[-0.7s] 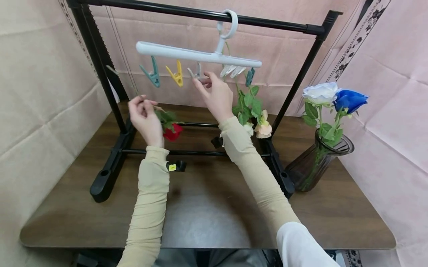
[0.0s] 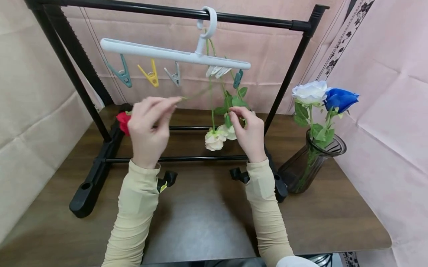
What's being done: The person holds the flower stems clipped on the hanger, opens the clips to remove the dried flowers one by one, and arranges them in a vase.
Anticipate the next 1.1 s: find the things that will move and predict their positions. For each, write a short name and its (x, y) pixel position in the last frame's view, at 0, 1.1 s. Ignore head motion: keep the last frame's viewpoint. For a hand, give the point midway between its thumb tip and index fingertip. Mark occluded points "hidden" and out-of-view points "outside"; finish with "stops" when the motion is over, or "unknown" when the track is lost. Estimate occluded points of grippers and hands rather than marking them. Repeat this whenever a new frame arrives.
red rose: (124, 122) (160, 121)
left hand: (174, 100) (203, 124)
right hand: (229, 109) (210, 127)

